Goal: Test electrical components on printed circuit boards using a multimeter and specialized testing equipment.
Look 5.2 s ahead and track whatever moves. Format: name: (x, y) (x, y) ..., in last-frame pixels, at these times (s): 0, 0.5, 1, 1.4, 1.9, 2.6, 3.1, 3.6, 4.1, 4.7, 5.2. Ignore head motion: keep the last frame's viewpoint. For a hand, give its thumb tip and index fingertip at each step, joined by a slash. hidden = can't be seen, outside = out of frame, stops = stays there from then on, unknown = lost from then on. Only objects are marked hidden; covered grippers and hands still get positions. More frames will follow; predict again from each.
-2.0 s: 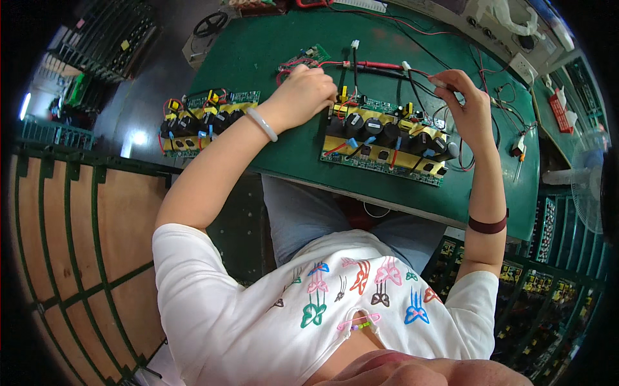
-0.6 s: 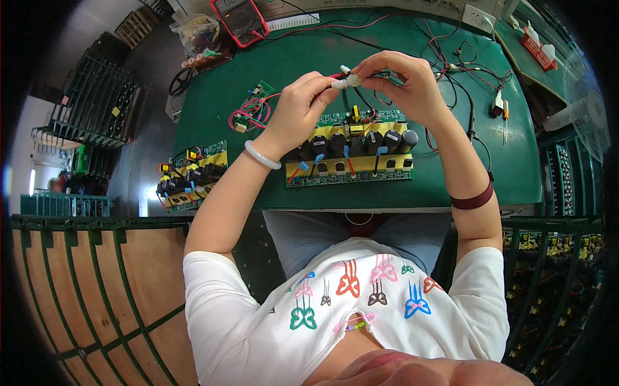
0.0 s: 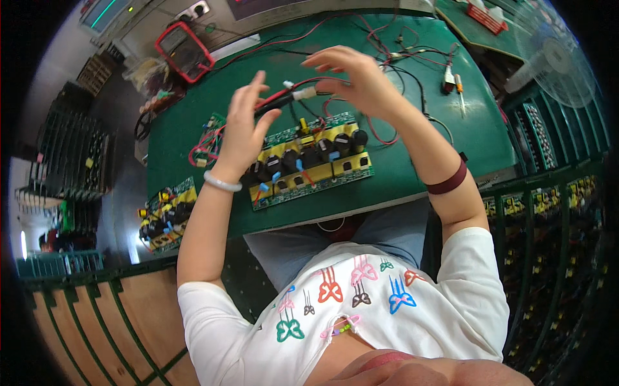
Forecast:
gray test probe with yellow ground lead: (424, 103) (424, 103) (424, 103) (449, 102) (341, 166) (331, 199) (328, 205) (328, 206) (337, 200) (334, 200) (340, 203)
left hand: (273, 107)/(269, 77) (401, 194)/(420, 182) (410, 176)/(419, 169) (414, 185)/(423, 176) (277, 219)/(275, 210) (277, 210)/(278, 205) (277, 211)/(280, 206) (285, 214)/(283, 209) (281, 210)/(279, 206) (275, 210)/(278, 205) (278, 213)/(282, 209)
right hand: (324, 81)/(314, 65) (444, 88)/(442, 74) (442, 79)/(453, 67) (438, 76)/(444, 88) (334, 178)/(328, 165) (314, 200)/(313, 192) (313, 204)/(310, 198) (313, 207)/(310, 200) (322, 199)/(320, 196) (322, 197)/(320, 192) (325, 201)/(323, 197)

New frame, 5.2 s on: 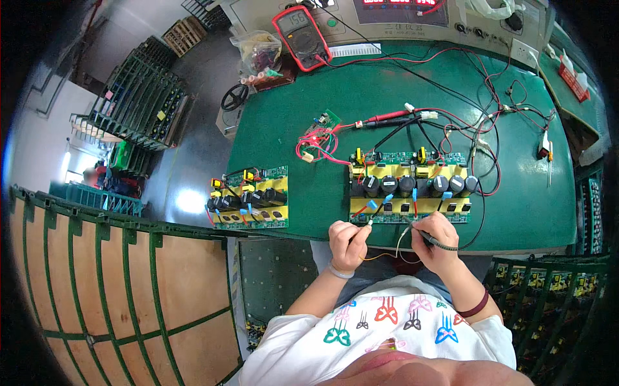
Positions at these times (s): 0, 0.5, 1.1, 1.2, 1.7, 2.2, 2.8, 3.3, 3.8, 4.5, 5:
gray test probe with yellow ground lead: (428, 237) (445, 139) (434, 143) (434, 142) (430, 143) (417, 133) (411, 142) (411, 144) (436, 127) (516, 165) (516, 165)
left hand: (362, 229)/(370, 227) (363, 230)/(369, 227) (363, 237)/(368, 235) (363, 237)/(369, 236) (366, 235)/(371, 233) (366, 233)/(370, 232) (366, 237)/(371, 235) (369, 236)/(373, 236) (362, 229)/(366, 226) (501, 223)/(511, 212) (369, 146)/(367, 141)
right hand: (415, 232)/(417, 227) (430, 142)/(431, 148) (420, 145)/(426, 149) (419, 145)/(425, 149) (418, 146)/(423, 146) (401, 136)/(404, 135) (398, 146)/(404, 145) (399, 150)/(406, 147) (423, 130)/(424, 132) (533, 146)/(532, 132) (492, 120)/(491, 112)

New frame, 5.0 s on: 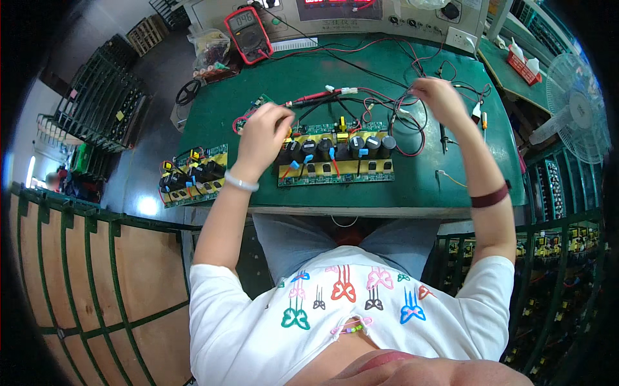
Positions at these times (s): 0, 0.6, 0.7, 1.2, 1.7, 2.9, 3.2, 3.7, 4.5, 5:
large circuit board with yellow heatsinks and capacitors: (337, 154) (337, 154) (337, 154) (337, 154) (337, 154) (336, 155) (336, 157) (355, 157) (388, 155) (369, 150)
large circuit board with yellow heatsinks and capacitors: (193, 177) (193, 177) (193, 177) (193, 177) (193, 177) (196, 181) (194, 175) (222, 181) (270, 173) (268, 166)
test cable with white plug connector: (352, 91) (375, 75) (377, 82) stops
left hand: (291, 120)/(289, 116) (315, 102)/(312, 96) (301, 101)/(300, 91) (270, 141)/(274, 129) (273, 139)/(276, 134) (206, 190)/(194, 166) (211, 181)/(204, 163) (228, 189)/(231, 169) (295, 176)/(300, 159) (273, 155)/(267, 138)
right hand: (414, 94)/(414, 88) (375, 89)/(372, 82) (371, 81)/(366, 71) (295, 127)/(295, 123) (297, 136)/(293, 125) (378, 153)/(373, 134) (378, 161)/(374, 143) (397, 161)/(393, 143) (433, 158)/(427, 139) (384, 136)/(370, 120)

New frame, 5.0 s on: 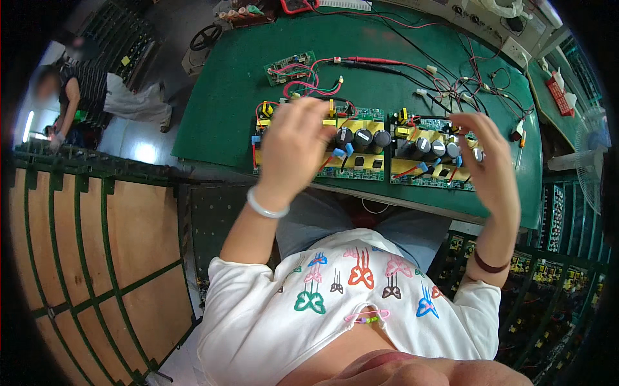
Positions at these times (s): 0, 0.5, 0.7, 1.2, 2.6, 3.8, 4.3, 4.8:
left hand: (331, 129)/(329, 107) (298, 115)/(299, 107) (298, 126)/(300, 120) (253, 88)/(256, 85) (316, 117)/(316, 113) (386, 90)/(384, 73) (367, 64)/(362, 71) (368, 78)/(363, 74)
right hand: (460, 144)/(453, 123) (326, 102)/(321, 98) (330, 101)/(329, 93) (380, 98)/(386, 97) (396, 91)/(394, 76) (423, 61)/(415, 38) (430, 96)/(435, 89) (479, 84)/(476, 77)

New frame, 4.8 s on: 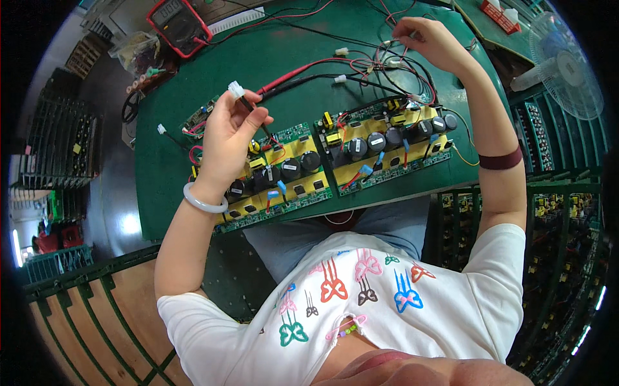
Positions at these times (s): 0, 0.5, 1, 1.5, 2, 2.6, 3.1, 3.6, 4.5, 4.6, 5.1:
gray test probe with yellow ground lead: hidden hidden hidden hidden hidden hidden hidden hidden (476, 130) (412, 161) (352, 200)
test cable with white plug connector: (341, 51) (344, 52) (284, 68) (286, 75) (290, 79) (293, 87) (327, 72) stops
left hand: (262, 106)/(260, 101) (262, 103)/(274, 106) (275, 99)/(283, 102) (275, 104)/(273, 105) (274, 108)/(272, 105) (276, 110)/(277, 108) (302, 133)/(291, 103) (451, 184)/(465, 171) (389, 238)/(405, 226) (350, 247)/(359, 236) (299, 239)/(301, 233)
right hand: (398, 43)/(392, 36) (344, 53)/(348, 43) (298, 62)/(279, 58) (299, 70)/(280, 67) (305, 75)/(287, 72) (308, 85)/(289, 80) (460, 65)/(460, 56) (455, 79)/(458, 69) (473, 110)/(457, 102) (430, 152)/(417, 142) (335, 205)/(338, 194)

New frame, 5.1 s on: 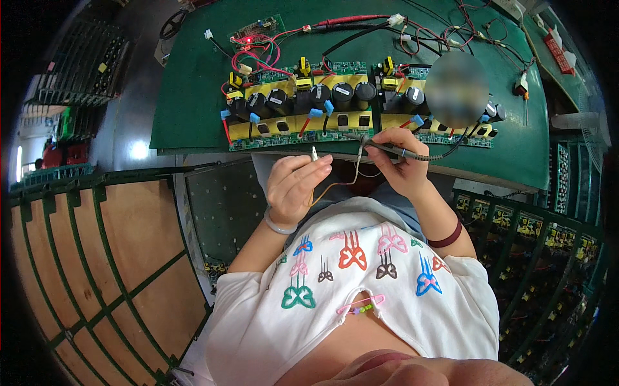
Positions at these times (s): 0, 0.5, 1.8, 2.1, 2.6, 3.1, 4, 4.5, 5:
gray test probe with yellow ground lead: (389, 150) (384, 153) (381, 160) (396, 162) (393, 159) (394, 162) (404, 63) (403, 66) (397, 60)
left hand: (322, 175)/(327, 166) (324, 161)/(322, 155) (328, 155)/(326, 152) (324, 153)/(323, 150) (324, 152)/(324, 149) (327, 156)/(326, 154) (324, 165)/(326, 159) (326, 165)/(328, 162) (327, 164)/(329, 155)
right hand: (369, 150)/(377, 138) (368, 150)/(375, 142) (365, 154)/(370, 148) (383, 153)/(387, 150) (380, 150)/(383, 145) (383, 153)/(386, 151) (392, 57)/(398, 61) (394, 62)/(401, 66) (390, 56)/(396, 62)

